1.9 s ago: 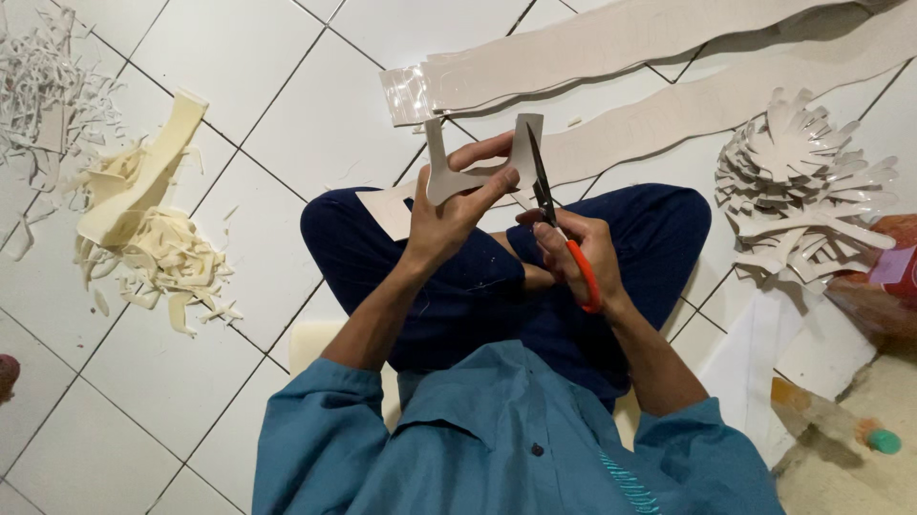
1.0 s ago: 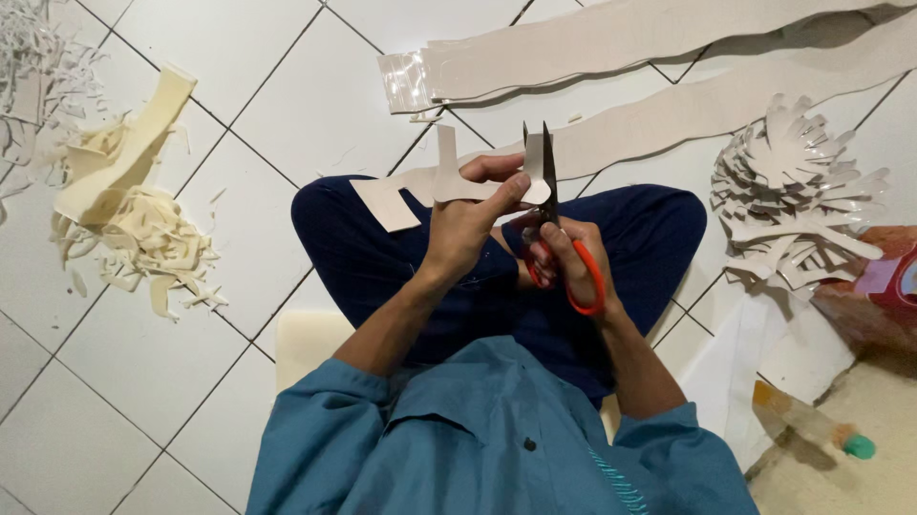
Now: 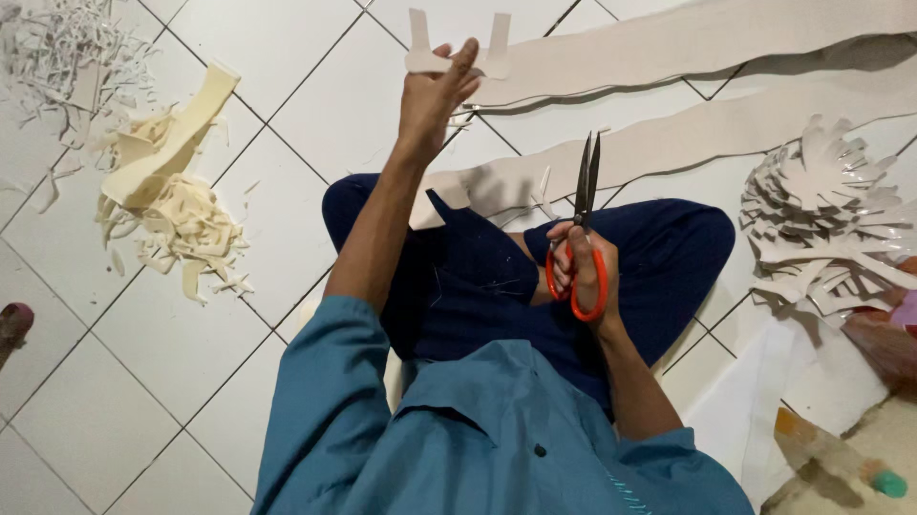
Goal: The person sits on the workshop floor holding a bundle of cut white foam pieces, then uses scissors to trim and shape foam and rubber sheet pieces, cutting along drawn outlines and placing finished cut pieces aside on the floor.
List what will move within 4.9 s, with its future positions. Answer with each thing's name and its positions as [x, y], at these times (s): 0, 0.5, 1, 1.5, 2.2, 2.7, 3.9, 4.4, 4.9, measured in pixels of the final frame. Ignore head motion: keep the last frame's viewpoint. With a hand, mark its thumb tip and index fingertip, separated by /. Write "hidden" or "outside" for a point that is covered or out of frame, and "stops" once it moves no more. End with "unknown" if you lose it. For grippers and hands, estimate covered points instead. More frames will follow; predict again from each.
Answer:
orange-handled scissors: [580, 229] [541, 272] [547, 251] [553, 248] [607, 209] [579, 224] [653, 247] [656, 252] [628, 240]
U-shaped beige cutout: hidden hidden hidden hidden [520, 109] [531, 121] [715, 122] [709, 137] [672, 131]
long beige sheet strip: [702, 132] [685, 125] [704, 121] [711, 121] [757, 110] stops
left hand: [475, 52]/[464, 55] [473, 166]/[473, 162] [514, 187]/[505, 191] [523, 209]/[505, 211] [539, 144]/[540, 126] [552, 165]/[554, 148] [660, 168]/[682, 100] [657, 178]/[679, 111] [617, 142]/[630, 117]
right hand: [578, 227]/[551, 238] [536, 270]/[528, 285] [536, 254]/[532, 262] [546, 254]/[543, 276] [597, 205]/[575, 208] [567, 221]/[553, 207] [643, 257]/[623, 233] [643, 267]/[625, 230] [608, 249]/[598, 253]

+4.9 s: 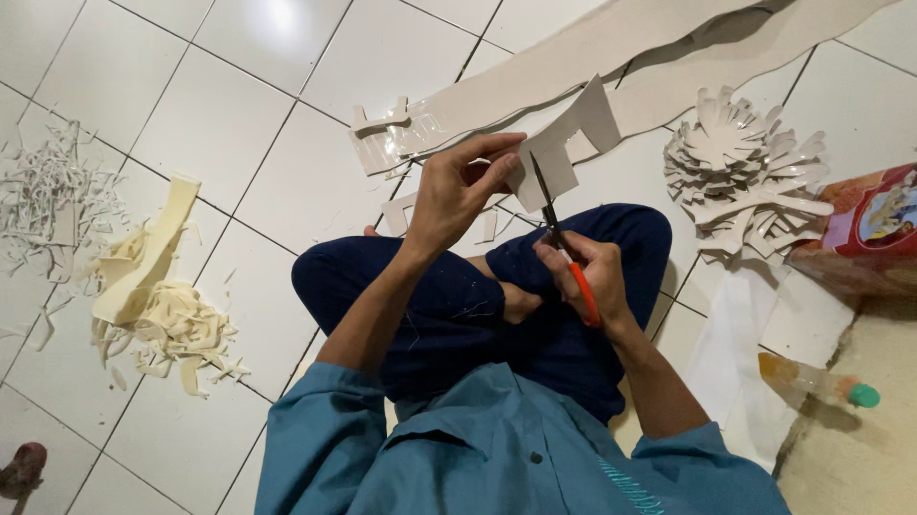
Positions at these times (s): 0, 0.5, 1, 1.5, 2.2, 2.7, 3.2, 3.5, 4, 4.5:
orange-handled scissors: [557, 236] [559, 235] [557, 239] [547, 236] [546, 248] [551, 259] [548, 249] [544, 243] [539, 242] [536, 235]
U-shaped beige cutout: [556, 139] [560, 162] [550, 158] [531, 162] [516, 171] [522, 187] [524, 210] [526, 228] [539, 229] [560, 207]
left hand: [515, 159]/[521, 136] [521, 190]/[528, 169] [518, 194]/[521, 184] [525, 191]/[512, 169] [509, 197]/[506, 161] [507, 183]/[500, 150] [509, 192]/[490, 142] [500, 195]/[502, 171] [498, 200]/[496, 183] [502, 200]/[500, 188]
right hand: [541, 248]/[538, 254] [546, 247]/[527, 238] [543, 241]/[524, 238] [536, 244]/[520, 248] [526, 247]/[517, 252] [529, 253]/[517, 247] [527, 253]/[516, 244] [525, 252]/[507, 236] [530, 248]/[508, 248] [525, 243]/[510, 259]

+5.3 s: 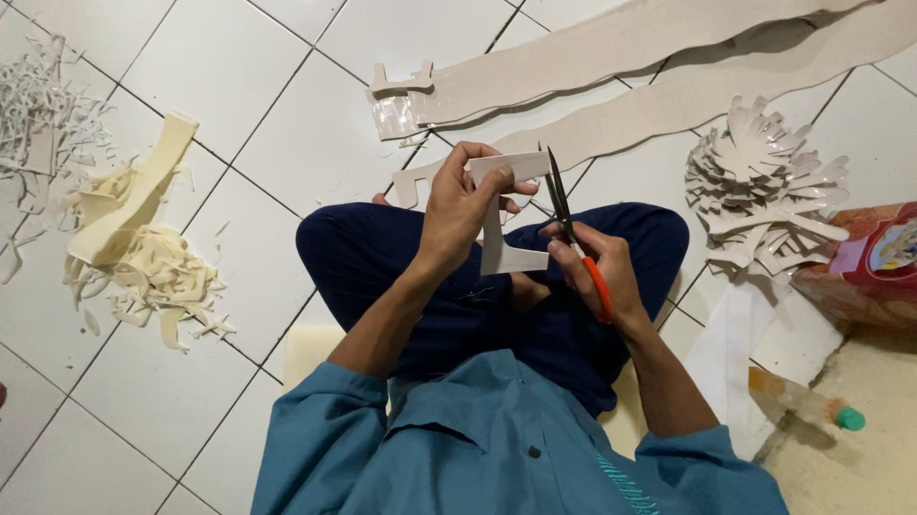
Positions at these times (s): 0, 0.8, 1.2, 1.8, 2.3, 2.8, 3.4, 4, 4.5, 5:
orange-handled scissors: [569, 233] [600, 205] [563, 224] [546, 233] [552, 237] [561, 235] [561, 228] [557, 217] [554, 225] [522, 229]
U-shaped beige cutout: [491, 215] [503, 249] [472, 159] [472, 156] [477, 160] [497, 196] [502, 193] [480, 168] [476, 162] [450, 132]
left hand: [502, 168]/[500, 163] [514, 210]/[530, 218] [511, 176]/[499, 136] [515, 173]/[497, 126] [517, 172]/[504, 132] [535, 196]/[529, 174] [538, 188]/[527, 167] [536, 183]/[529, 160] [531, 193]/[515, 155] [484, 190]/[468, 151]
right hand: [554, 244]/[546, 237] [554, 230]/[564, 210] [539, 235]/[557, 206] [534, 240]/[521, 225] [532, 243]/[529, 250] [546, 241]/[533, 241] [545, 231]/[531, 242] [538, 228]/[534, 212] [535, 235]/[526, 215] [505, 239]/[494, 224]

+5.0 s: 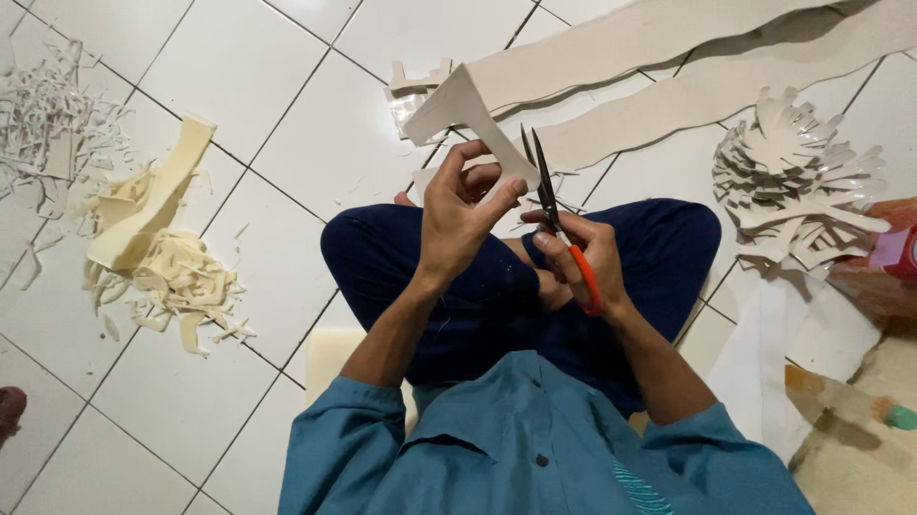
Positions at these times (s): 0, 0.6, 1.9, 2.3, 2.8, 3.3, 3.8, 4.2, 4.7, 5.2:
orange-handled scissors: [556, 225] [547, 244] [575, 250] [575, 250] [568, 239] [576, 242] [575, 248] [555, 234] [558, 233] [568, 241]
U-shaped beige cutout: [484, 126] [517, 155] [557, 194] [557, 222] [568, 242] [562, 254] [528, 243] [503, 230] [499, 225] [497, 208]
left hand: [520, 185]/[502, 145] [513, 195]/[511, 169] [553, 218]/[548, 181] [540, 195]/[534, 166] [548, 214]/[542, 186] [550, 223]/[547, 184] [518, 208]/[515, 168] [534, 202]/[520, 160] [529, 208]/[506, 170] [530, 205]/[529, 165]
right hand: [540, 235]/[526, 221] [537, 256]/[523, 250] [554, 254]/[546, 266] [548, 254]/[532, 250] [547, 253]/[532, 245] [566, 252]/[551, 255] [560, 259]/[549, 262] [541, 241]/[526, 236] [547, 238]/[524, 230] [555, 250]/[541, 250]

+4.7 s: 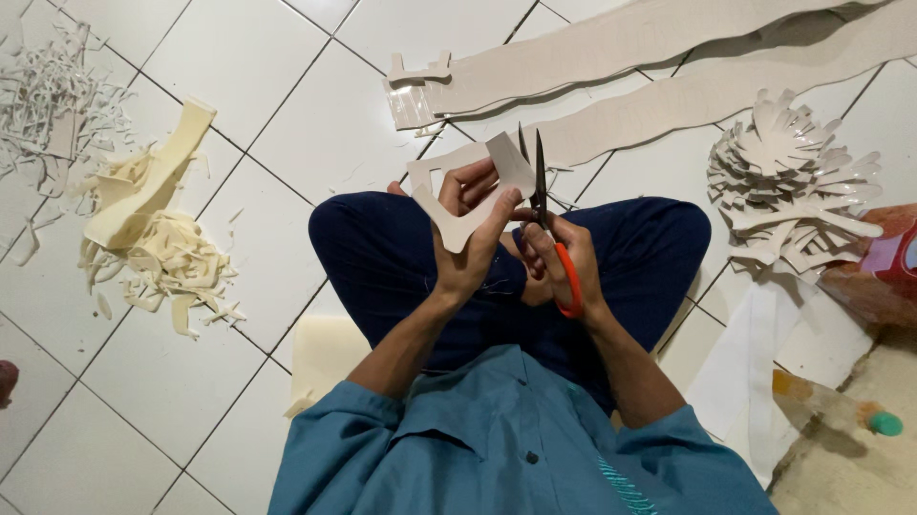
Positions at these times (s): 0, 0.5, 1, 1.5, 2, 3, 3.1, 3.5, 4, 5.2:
orange-handled scissors: [543, 222] [552, 231] [554, 236] [554, 232] [557, 204] [538, 193] [533, 194] [510, 209] [435, 259] [368, 255]
U-shaped beige cutout: [420, 74] [420, 74] [420, 74] [420, 74] [420, 74] [383, 69] [351, 89] [303, 164] stops
U-shaped beige cutout: [483, 210] [480, 192] [485, 199] [490, 211] [461, 163] [381, 66] [348, 85] [298, 161] stops
left hand: [513, 194]/[491, 156] [512, 190]/[513, 151] [519, 191]/[524, 174] [526, 195]/[528, 178] [490, 147]/[488, 134] [365, 84]/[367, 63] [339, 109]/[333, 80] [327, 192]/[282, 168] [267, 291]/[240, 287] outside
right hand: [531, 226]/[510, 219] [539, 238]/[527, 240] [541, 241]/[520, 233] [547, 235]/[542, 267] [548, 202]/[535, 221] [531, 191]/[524, 209] [523, 193]/[518, 210] [494, 212]/[499, 225] [419, 275]/[418, 259] [354, 277]/[359, 235]

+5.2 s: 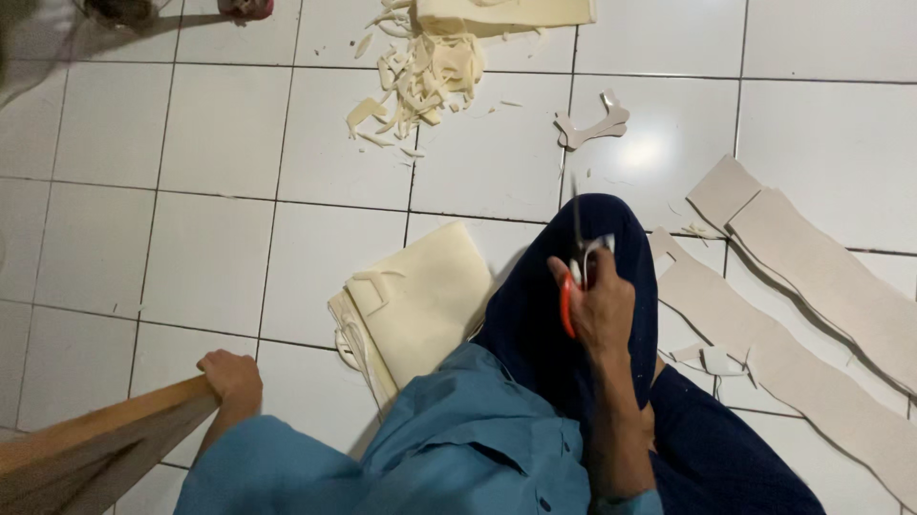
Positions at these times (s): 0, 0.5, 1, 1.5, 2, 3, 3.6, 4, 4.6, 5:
orange-handled scissors: [577, 262] [497, 236] [512, 226] [530, 130] [576, 187] [721, 392] [700, 393] [687, 398] [696, 395] [705, 395]
long beige sheet strip: [795, 372] [795, 372] [795, 372] [795, 372] [795, 372] [795, 372] [852, 418] [858, 419] [819, 410] [804, 415]
pile of pale yellow foam scraps: [427, 74] [427, 74] [424, 67] [431, 50] [429, 38] [440, 34] stops
wooden panel: [100, 446] [148, 423] [148, 423] [148, 423] [148, 423] hidden hidden hidden hidden hidden
left hand: [243, 377]/[232, 370] [323, 301]/[276, 280] [422, 98]/[365, 87] [398, 103]/[355, 78] [517, 100]/[509, 61] [685, 258]/[693, 235] [693, 299]/[678, 271] [757, 305]/[753, 307] [745, 313]/[741, 313] [736, 342]/[732, 333]
right hand: [550, 263]/[589, 241] [483, 259]/[505, 220] [497, 240]/[513, 224] [538, 125]/[515, 130] [593, 191]/[562, 180] [694, 384]/[716, 375] [685, 382]/[689, 373] [679, 393]/[681, 381] [698, 393]/[666, 384] [707, 397]/[686, 369]

